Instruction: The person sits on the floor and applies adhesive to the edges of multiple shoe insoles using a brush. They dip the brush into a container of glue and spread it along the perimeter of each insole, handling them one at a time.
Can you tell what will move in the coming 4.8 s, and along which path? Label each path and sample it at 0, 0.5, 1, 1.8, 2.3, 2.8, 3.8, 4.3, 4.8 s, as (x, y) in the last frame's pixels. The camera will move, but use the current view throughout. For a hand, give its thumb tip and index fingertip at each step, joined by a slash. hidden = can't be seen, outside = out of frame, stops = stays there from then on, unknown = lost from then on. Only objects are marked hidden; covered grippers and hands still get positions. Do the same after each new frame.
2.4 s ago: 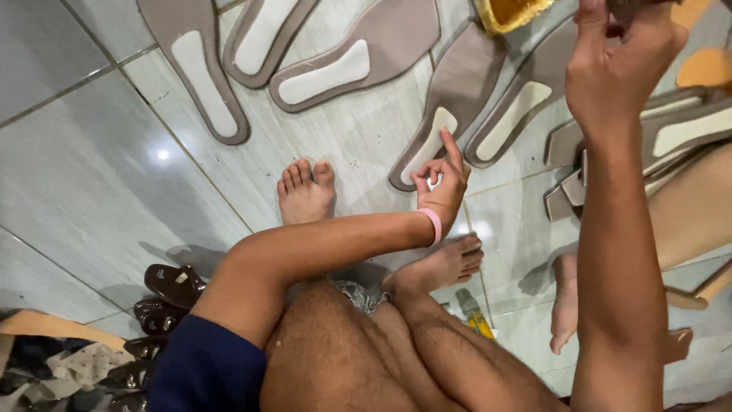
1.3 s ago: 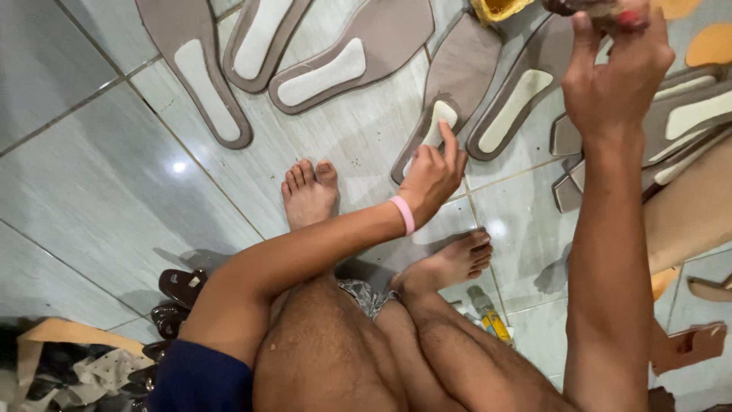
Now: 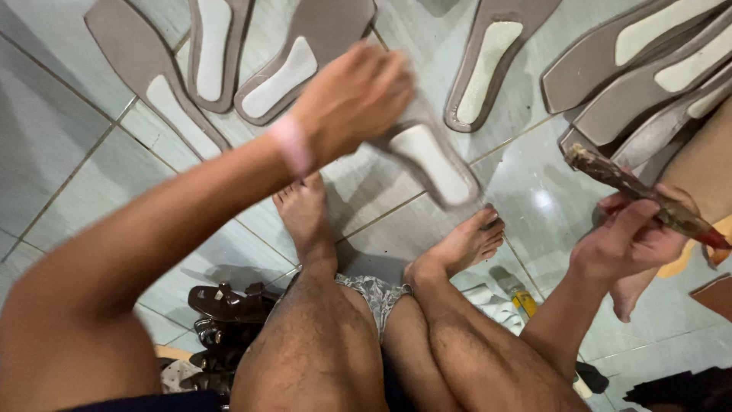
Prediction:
glue brush with red-tipped handle: (646, 196) (600, 158) (567, 142) (447, 113) (472, 99) (460, 101) (481, 166) (461, 151) (484, 128)
taupe insole with white pad: (403, 140) (375, 151) (402, 147) (405, 153) (403, 155) (403, 154) (410, 155) stops
left hand: (378, 108)/(387, 82) (374, 207)/(333, 140) (398, 166)/(421, 134) (411, 140)/(457, 128) (413, 142)/(447, 129) (413, 142)/(443, 133) (418, 125)/(439, 110) stops
right hand: (644, 203)/(652, 192) (597, 164)/(609, 152) (562, 142)/(572, 134) (461, 120)/(438, 109) (488, 108)/(464, 89) (477, 105)/(459, 91) (472, 163)/(479, 155) (453, 149)/(461, 137) (475, 124)/(485, 116)

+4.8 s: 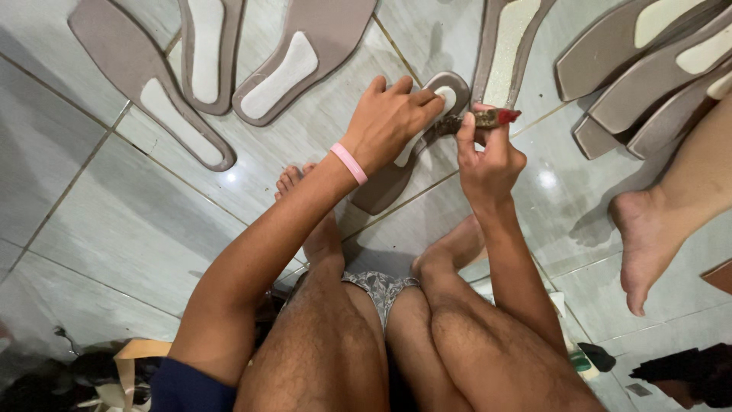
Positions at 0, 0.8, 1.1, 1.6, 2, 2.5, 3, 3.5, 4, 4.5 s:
glue brush with red-tipped handle: (479, 119) (459, 137) (497, 98) (477, 96) (482, 125) (451, 143) (436, 166) (460, 104) (422, 116) (490, 85)
left hand: (412, 115)/(433, 102) (402, 114)/(429, 98) (404, 114)/(434, 94) (406, 119)/(426, 105) (401, 121)/(425, 101) (407, 111)/(422, 100) (401, 111)/(424, 97) (408, 135)/(433, 123) (408, 137)/(438, 130) (406, 129)/(435, 108)
right hand: (469, 115)/(480, 107) (452, 133)/(466, 123) (484, 92)/(500, 83) (470, 97)/(480, 87) (475, 119)/(485, 114) (443, 146)/(456, 135) (428, 166)/(438, 160) (462, 108)/(455, 97) (432, 120)/(416, 107) (493, 91)/(487, 79)

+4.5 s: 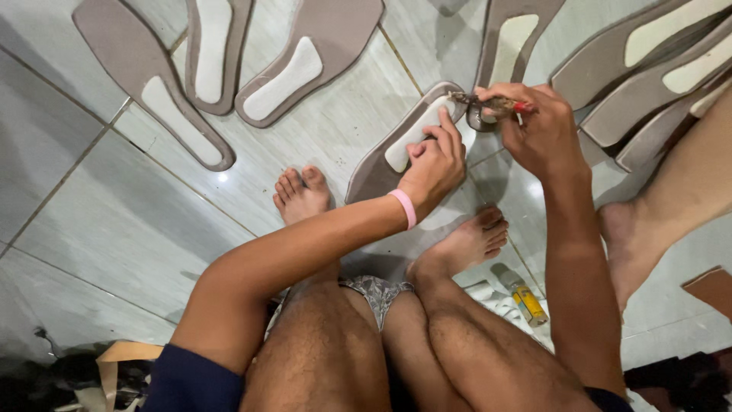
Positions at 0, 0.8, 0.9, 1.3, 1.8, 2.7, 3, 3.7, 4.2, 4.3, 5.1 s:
glue brush with red-tipped handle: (491, 103) (475, 144) (455, 153) (463, 163) (462, 156) (449, 182) (540, 178) (558, 173) outside outside outside
left hand: (408, 141)/(436, 122) (400, 132)/(417, 122) (400, 131)/(413, 125) (401, 125)/(417, 119) (400, 119)/(413, 119) (400, 135)/(401, 136) (386, 174)/(383, 155) (372, 191)/(402, 165) (358, 177)/(330, 141) (368, 174)/(343, 135) (384, 160)/(394, 121)
right hand: (493, 109)/(489, 97) (464, 141)/(476, 134) (445, 154)/(455, 145) (457, 163)/(464, 155) (450, 157)/(458, 148) (445, 182)/(450, 173) (529, 179)/(545, 168) (553, 172)/(567, 159) outside outside outside

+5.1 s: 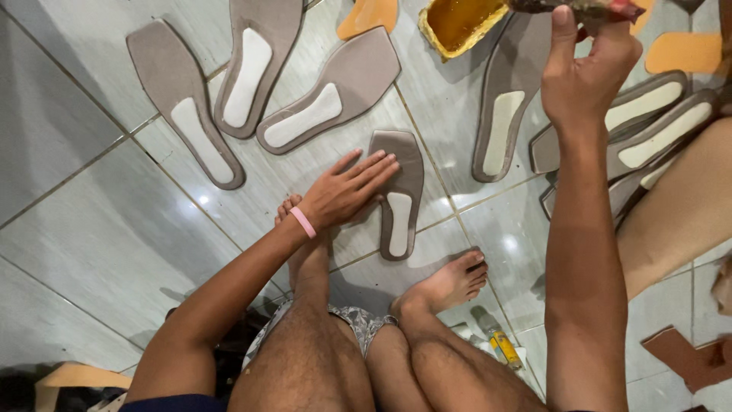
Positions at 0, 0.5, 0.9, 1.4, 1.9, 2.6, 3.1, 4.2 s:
glue brush with red-tipped handle: (574, 7) (671, 59) (442, 190) (430, 175) (439, 198) (427, 215) (406, 233) (428, 217)
taupe insole with white pad: (398, 191) (412, 154) (410, 145) (421, 130) stops
left hand: (381, 196)/(394, 163) (405, 154)/(413, 112) (390, 221)/(373, 159) (393, 221)/(384, 164) stops
right hand: (564, 14)/(568, 12) (692, 120)/(666, 103) (443, 186)/(442, 176) (432, 179)/(428, 166) (442, 194)/(434, 184) (432, 213)/(426, 202) (411, 225)/(409, 217) (425, 215)/(420, 207)

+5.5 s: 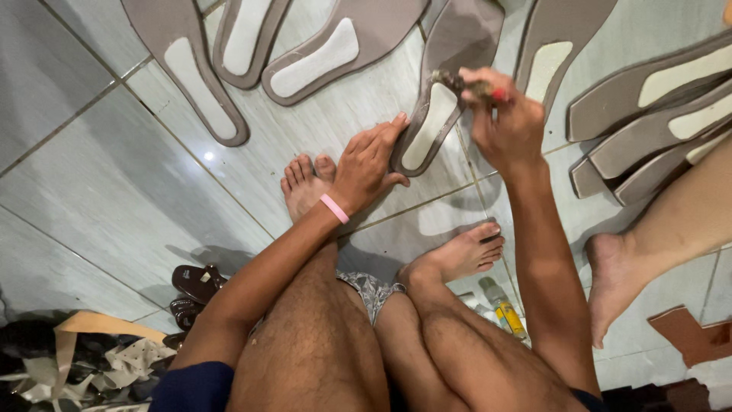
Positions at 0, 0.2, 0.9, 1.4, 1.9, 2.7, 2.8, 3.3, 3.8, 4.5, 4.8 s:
glue brush with red-tipped handle: (471, 86) (458, 125) (440, 170) (446, 123) (494, 176) (509, 207) (518, 215) (541, 230) (597, 273) (641, 72) outside
taupe insole with white pad: (448, 81) (448, 83) (449, 82) (449, 80) (450, 81) (468, 120) (481, 131) (595, 90) (627, 46) stops
taupe insole with white pad: (351, 34) (351, 34) (351, 34) (351, 34) (351, 34) (351, 34) (351, 34) (351, 34) (351, 34) (366, 28) (422, 59)
left hand: (408, 189)/(402, 117) (408, 188)/(403, 119) (406, 187)/(400, 119) (402, 185)/(394, 116) (403, 185)/(397, 124) (396, 203)/(407, 177) (396, 208)/(408, 180) (491, 181)/(506, 151) (532, 171)/(532, 127) (358, 114)/(328, 57) (407, 157)/(399, 102)
right hand: (467, 90)/(473, 76) (450, 126)/(454, 115) (440, 176)/(439, 162) (447, 135)/(448, 121) (490, 178)/(495, 168) (513, 209)/(516, 200) (521, 217)/(525, 208) (549, 237)/(553, 227) (604, 279)/(605, 265) (634, 85)/(657, 67) outside

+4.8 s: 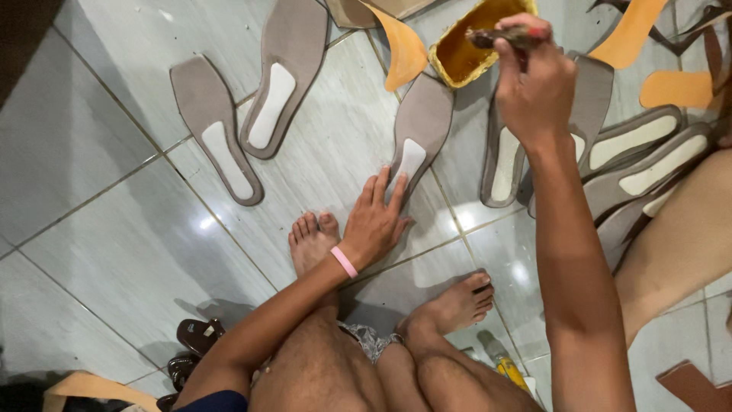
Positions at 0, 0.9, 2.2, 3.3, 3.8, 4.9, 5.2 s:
glue brush with red-tipped handle: (509, 37) (583, 32) (417, 164) (429, 138) (447, 125) (453, 177) (429, 211)
left hand: (407, 219)/(398, 174) (396, 202)/(412, 175) (392, 204)/(443, 173) (413, 198)/(435, 172) (410, 198)/(415, 182) (390, 191)/(392, 188) (385, 189)/(389, 186)
right hand: (506, 43)/(512, 30) (577, 32)/(576, 21) (420, 171)/(405, 158) (446, 143)/(423, 127) (442, 130)/(444, 118) (447, 178)/(456, 174) (423, 211)/(433, 202)

